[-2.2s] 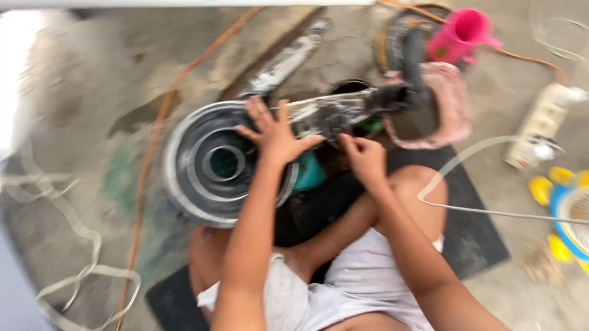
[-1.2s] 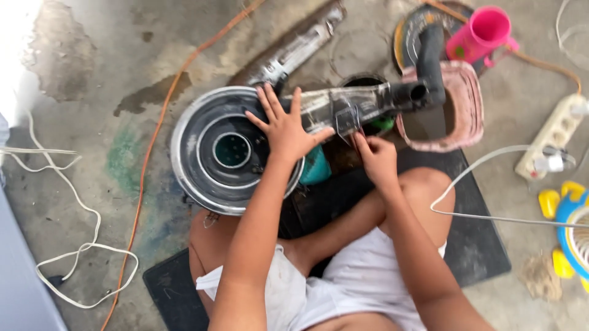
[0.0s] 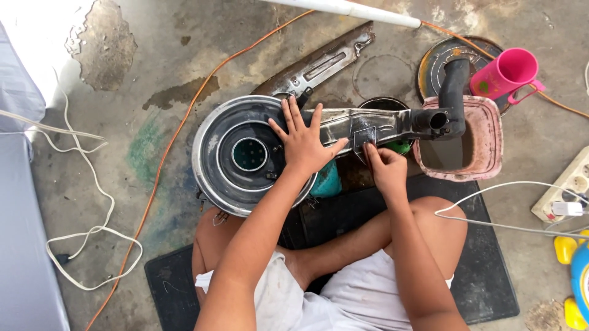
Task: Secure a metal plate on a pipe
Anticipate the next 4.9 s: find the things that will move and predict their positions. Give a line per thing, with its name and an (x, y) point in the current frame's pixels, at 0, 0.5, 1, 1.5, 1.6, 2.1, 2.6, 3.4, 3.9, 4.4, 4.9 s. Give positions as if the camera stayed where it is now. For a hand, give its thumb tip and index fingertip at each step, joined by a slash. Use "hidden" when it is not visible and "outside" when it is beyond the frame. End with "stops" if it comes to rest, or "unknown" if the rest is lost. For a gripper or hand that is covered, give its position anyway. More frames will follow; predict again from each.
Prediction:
right hand: (368, 148)/(367, 160) (370, 150)/(369, 167) (370, 155)/(368, 165) (369, 144)/(367, 158) (370, 153)/(368, 169) (367, 147)/(367, 162) (371, 148)/(370, 166) (370, 156)/(369, 169) (370, 157)/(370, 170) (370, 146)/(368, 157) (372, 158)/(371, 172)

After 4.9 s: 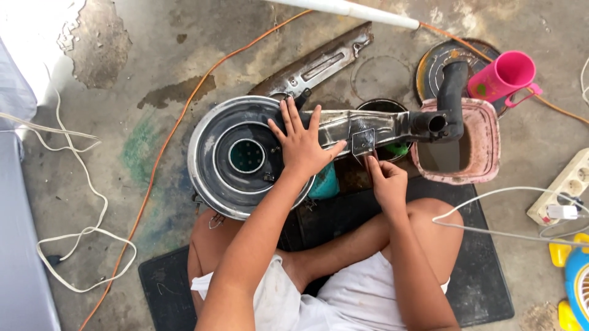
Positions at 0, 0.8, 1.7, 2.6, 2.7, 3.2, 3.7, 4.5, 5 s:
right hand: (371, 160)/(369, 174) (369, 150)/(368, 161) (368, 157)/(365, 170) (369, 148)/(368, 159) (371, 148)/(369, 161) (373, 158)/(371, 171) (371, 148)/(368, 162) (370, 149)/(367, 163) (373, 156)/(383, 161)

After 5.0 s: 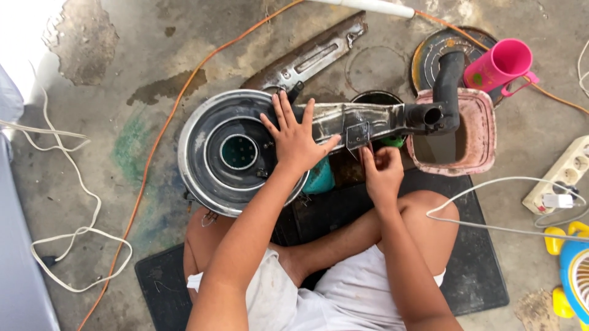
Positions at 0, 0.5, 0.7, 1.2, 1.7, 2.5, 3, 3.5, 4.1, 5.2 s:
folded brown sandpaper: (363, 154) (361, 150) (366, 155) (434, 139) (449, 132) (470, 123) (470, 114) (373, 128) (388, 120) (363, 155)
right hand: (367, 150)/(377, 155) (363, 145)/(372, 152) (366, 152)/(377, 158) (452, 123)/(445, 139) (432, 136)/(434, 143) (477, 122)/(485, 122) (484, 112)/(484, 103) (380, 117)/(376, 113) (406, 125)/(409, 119) (360, 165)/(359, 147)

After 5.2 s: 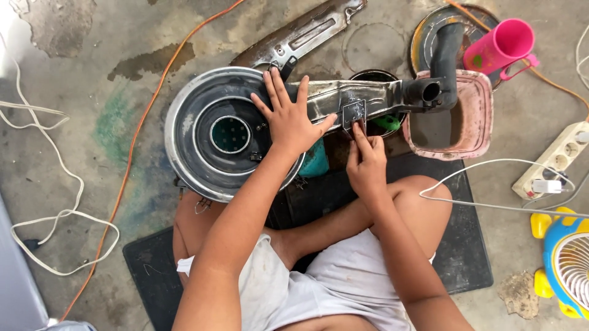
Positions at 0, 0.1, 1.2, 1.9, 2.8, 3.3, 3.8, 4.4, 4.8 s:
folded brown sandpaper: (358, 133) (357, 138) (357, 132) (364, 133) (357, 143) (352, 134) (352, 144) (346, 133) (354, 132)
right hand: (354, 143)/(355, 125) (353, 149)/(352, 130) (344, 149)/(355, 119) (350, 158)/(362, 127) (349, 160)/(357, 129) (345, 144)/(353, 115) (343, 151)/(353, 123) (339, 146)/(348, 119) (347, 139)/(355, 114)

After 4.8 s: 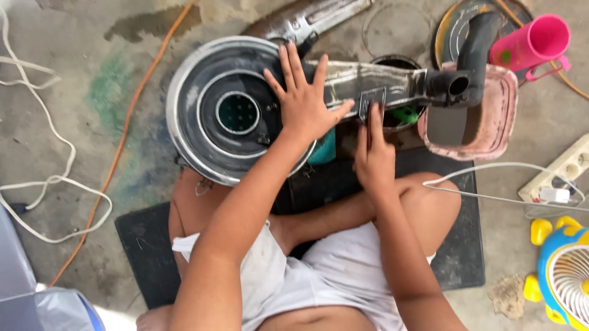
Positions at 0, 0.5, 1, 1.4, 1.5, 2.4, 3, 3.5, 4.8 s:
folded brown sandpaper: (370, 124) (371, 134) (364, 135) (370, 125) (369, 127) (368, 134) (364, 139) (367, 131) (362, 131)
right hand: (362, 131)/(374, 105) (363, 138)/(377, 113) (356, 144)/(369, 116) (363, 126)/(373, 100) (359, 133)/(375, 108) (358, 139)/(376, 114) (353, 145)/(372, 120) (357, 133)/(370, 106) (347, 136)/(365, 112)

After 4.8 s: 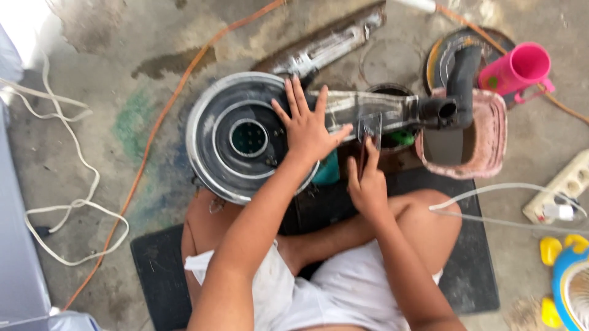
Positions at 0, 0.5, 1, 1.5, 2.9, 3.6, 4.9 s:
folded brown sandpaper: (363, 154) (364, 146) (365, 150) (363, 150) (364, 142) (366, 152) (372, 151)
right hand: (349, 159)/(365, 137) (353, 150)/(366, 128) (359, 157)/(368, 131) (358, 157)/(367, 134) (352, 150)/(370, 127) (356, 158)/(373, 137) (354, 154)/(385, 133)

